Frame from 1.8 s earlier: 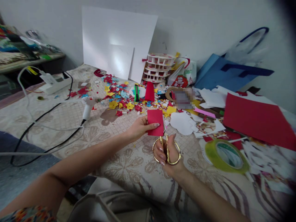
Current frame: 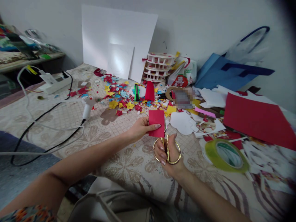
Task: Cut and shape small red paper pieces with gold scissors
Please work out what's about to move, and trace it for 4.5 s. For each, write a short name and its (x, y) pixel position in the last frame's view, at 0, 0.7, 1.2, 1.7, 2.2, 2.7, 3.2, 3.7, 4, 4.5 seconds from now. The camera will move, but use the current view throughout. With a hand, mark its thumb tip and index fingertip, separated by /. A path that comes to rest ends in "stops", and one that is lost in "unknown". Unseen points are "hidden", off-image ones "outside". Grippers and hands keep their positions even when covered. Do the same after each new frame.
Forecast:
gold scissors: (166, 144) (166, 144) (166, 142) (167, 142) (167, 142) (169, 141) (168, 140) (168, 138) (168, 138) (170, 136)
right hand: (175, 132)/(163, 151) (172, 132)/(161, 150) (172, 131)/(161, 148) (174, 131)/(162, 148) (174, 130)/(163, 147) (176, 128)/(164, 147) (175, 128)/(163, 144) (174, 126)/(164, 143) (173, 127)/(164, 143) (174, 128)/(166, 141)

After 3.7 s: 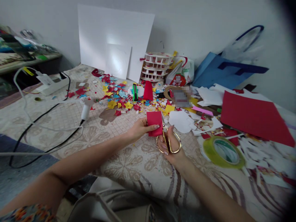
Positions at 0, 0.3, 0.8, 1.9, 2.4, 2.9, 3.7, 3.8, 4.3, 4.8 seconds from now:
gold scissors: (166, 136) (166, 136) (168, 134) (211, 121) (197, 122) (183, 126) (183, 123) (183, 124) (192, 121) (189, 123)
small red paper piece: (154, 123) (154, 123) (153, 121) (168, 115) (172, 116) (177, 116) stops
small red paper piece: hidden hidden hidden (192, 117) (177, 120) (167, 135) (167, 126) (168, 123) (176, 125) (175, 127)
left hand: (159, 127)/(160, 125) (160, 128)/(159, 126) (158, 125)/(158, 124) (170, 117)/(169, 110) (174, 125)/(168, 125) (165, 123)/(169, 126) (163, 118)/(159, 116) (161, 119)/(160, 116) (167, 127)/(167, 126) (169, 129)/(162, 124)
right hand: (172, 124)/(163, 142) (171, 125)/(163, 141) (172, 127)/(165, 140) (200, 117)/(203, 124) (189, 119)/(188, 124) (175, 125)/(175, 128) (180, 122)/(174, 128) (182, 122)/(176, 128) (181, 124)/(182, 123) (178, 126)/(179, 125)

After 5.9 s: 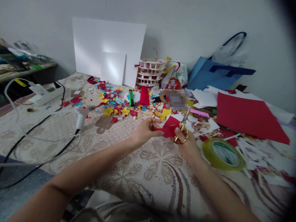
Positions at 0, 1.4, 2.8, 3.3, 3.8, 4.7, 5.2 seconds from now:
gold scissors: (183, 128) (181, 131) (181, 131) (178, 132) (178, 132) (181, 131) (181, 130)
left hand: (167, 134)/(161, 124) (165, 128)/(162, 130) (162, 123)/(162, 130) (165, 129)/(160, 133) (164, 127)/(159, 131) (162, 124)/(162, 130) (161, 121)/(156, 125)
right hand: (175, 128)/(175, 130) (168, 132)/(169, 125) (168, 132)/(170, 127) (166, 133)/(166, 130) (165, 133)/(167, 130) (167, 131)/(169, 128) (168, 131)/(170, 130)

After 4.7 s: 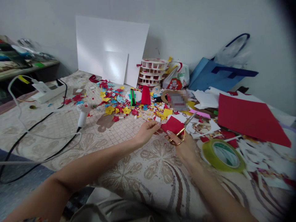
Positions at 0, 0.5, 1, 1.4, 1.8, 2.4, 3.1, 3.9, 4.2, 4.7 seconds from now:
gold scissors: (182, 131) (181, 130) (166, 140) (166, 140) (166, 139) (166, 139) (166, 138) (166, 138) (166, 138) (174, 136)
small red paper piece: (172, 126) (170, 123) (162, 109) (164, 117) (165, 119) (165, 119) (164, 119) (164, 119) (164, 119) (161, 119)
left hand: (163, 123)/(162, 130) (162, 121)/(157, 125) (153, 110)/(151, 114) (159, 116)/(156, 118) (160, 118)/(157, 121) (159, 119)/(157, 121) (159, 118)/(156, 120) (159, 118)/(157, 121) (160, 119)/(159, 121) (156, 117)/(156, 119)
right hand: (168, 131)/(170, 128) (169, 131)/(171, 130) (166, 141)/(160, 145) (166, 140)/(161, 145) (166, 139)/(162, 145) (166, 139)/(160, 144) (164, 139)/(163, 147) (163, 138)/(164, 146) (163, 138)/(165, 146) (168, 134)/(171, 142)

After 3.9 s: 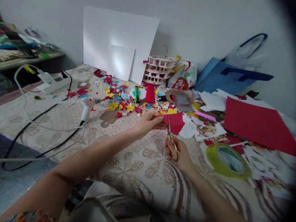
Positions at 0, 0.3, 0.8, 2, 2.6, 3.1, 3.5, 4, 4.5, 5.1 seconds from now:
gold scissors: (171, 138) (171, 138) (178, 137) (177, 126) stops
small red paper piece: (169, 118) (170, 119) (166, 118) (170, 135) (169, 132) (173, 130) (171, 133) stops
left hand: (164, 117)/(162, 120) (165, 118)/(164, 120) (161, 116)/(160, 118) (171, 133)/(169, 133) (163, 134)/(170, 130) (172, 134)/(167, 132) (172, 133)/(168, 132) (172, 133)/(166, 128) stops
right hand: (168, 138)/(167, 147) (168, 138)/(168, 146) (172, 134)/(174, 142) (172, 133)/(172, 138) (178, 134)/(173, 130) (175, 134)/(176, 134) (174, 133)/(175, 135) (173, 134)/(174, 137) stops

